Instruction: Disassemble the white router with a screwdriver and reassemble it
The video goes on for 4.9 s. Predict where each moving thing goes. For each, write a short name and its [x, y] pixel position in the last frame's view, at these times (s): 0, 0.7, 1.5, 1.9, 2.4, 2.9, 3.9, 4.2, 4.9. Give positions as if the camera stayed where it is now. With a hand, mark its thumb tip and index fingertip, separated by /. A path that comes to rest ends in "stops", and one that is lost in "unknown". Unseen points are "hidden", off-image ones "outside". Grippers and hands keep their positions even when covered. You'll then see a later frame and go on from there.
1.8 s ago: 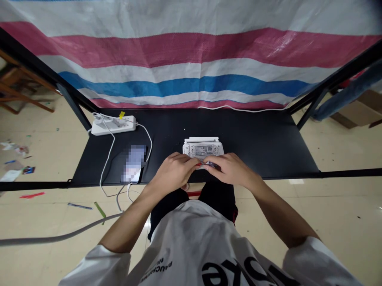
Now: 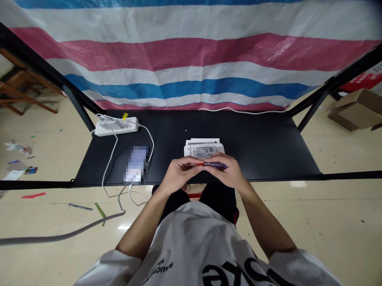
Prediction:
purple-handled screwdriver: [209, 164] [210, 169] [210, 154] [195, 138] [191, 141] [191, 143] [203, 139] [207, 141] [217, 147]
left hand: [203, 167]/[202, 163] [203, 171]/[202, 171] [202, 160]/[203, 159] [195, 168]/[187, 145] [196, 170]/[189, 145] [196, 170]/[190, 147] [176, 150]/[177, 145] [179, 147]/[180, 144] [183, 154]/[187, 152]
right hand: [207, 168]/[205, 162] [206, 173]/[204, 171] [207, 158]/[210, 142] [192, 142]/[195, 132] [188, 144]/[185, 136] [190, 145]/[184, 138] [197, 142]/[205, 135] [201, 142]/[210, 137] [213, 147]/[224, 143]

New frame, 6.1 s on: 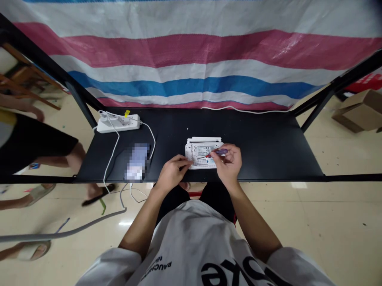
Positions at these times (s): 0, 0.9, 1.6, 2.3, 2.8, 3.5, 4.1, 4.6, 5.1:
purple-handled screwdriver: [215, 153] [192, 162] [189, 160] [191, 160] [190, 161] [190, 162] [189, 161] [192, 160] [237, 150]
left hand: [189, 165]/[194, 164] [192, 168]/[193, 164] [192, 170]/[191, 161] [192, 169]/[191, 161] [190, 168]/[191, 159] [191, 169]/[192, 160] [192, 169]/[192, 161] [192, 169]/[193, 159] [175, 150]/[178, 147]
right hand: [211, 154]/[222, 149] [188, 162]/[185, 158] [191, 162]/[186, 156] [191, 163]/[187, 157] [188, 164]/[184, 161] [188, 161]/[183, 157] [191, 162]/[186, 157] [186, 162]/[188, 159] [238, 146]/[246, 149]

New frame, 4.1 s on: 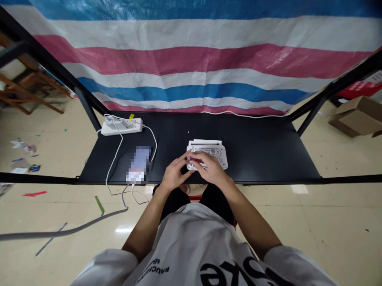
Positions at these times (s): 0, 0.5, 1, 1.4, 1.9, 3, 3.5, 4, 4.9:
purple-handled screwdriver: [190, 161] [193, 161] [236, 152] [232, 154] [227, 154] [226, 161] [227, 159] [232, 155] [236, 143]
left hand: [193, 170]/[193, 163] [192, 170]/[193, 160] [177, 152]/[179, 149] [180, 148]/[183, 147] [183, 150]/[183, 149] [199, 164]/[200, 160] [202, 164]/[203, 160] [199, 163]/[199, 154] [193, 169]/[194, 159]
right hand: [192, 163]/[187, 157] [187, 162]/[189, 159] [237, 148]/[244, 151] [237, 151]/[238, 153] [230, 152]/[231, 153] [230, 157]/[230, 156] [229, 157]/[234, 147] [234, 154]/[239, 144] [234, 143]/[239, 133]

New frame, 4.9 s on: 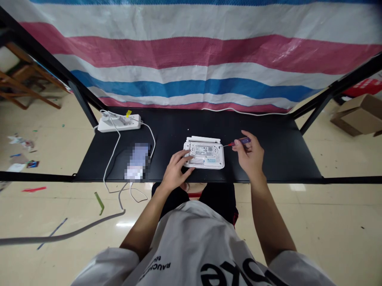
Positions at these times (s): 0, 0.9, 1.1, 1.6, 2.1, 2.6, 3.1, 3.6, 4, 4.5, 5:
purple-handled screwdriver: [238, 142] [225, 142] [224, 140] [225, 140] [226, 142] [225, 142] [225, 142] [225, 142] [227, 142] [224, 141] [224, 141]
right hand: [235, 142]/[241, 132] [222, 145]/[222, 137] [224, 145]/[222, 135] [224, 144]/[224, 137] [223, 144]/[224, 136] [223, 145]/[224, 138] [224, 145]/[226, 136] [222, 143]/[225, 137] stops

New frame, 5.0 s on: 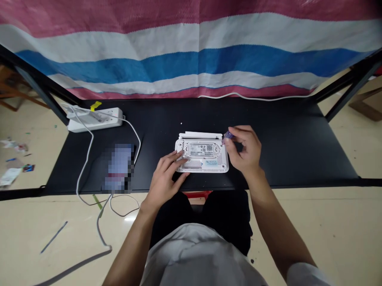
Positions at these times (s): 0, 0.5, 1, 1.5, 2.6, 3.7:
purple-handled screwdriver: [227, 137] [228, 136] [244, 134] [249, 147] [250, 164] [244, 154]
left hand: [187, 172]/[188, 160] [187, 172]/[188, 160] [171, 153]/[172, 145] [167, 145]/[168, 145] [185, 163]/[189, 156] [194, 201]/[204, 201]
right hand: [223, 142]/[227, 131] [226, 142]/[227, 131] [234, 131]/[244, 127] [258, 141]/[257, 147] [271, 164]/[262, 162] [250, 160]/[250, 153]

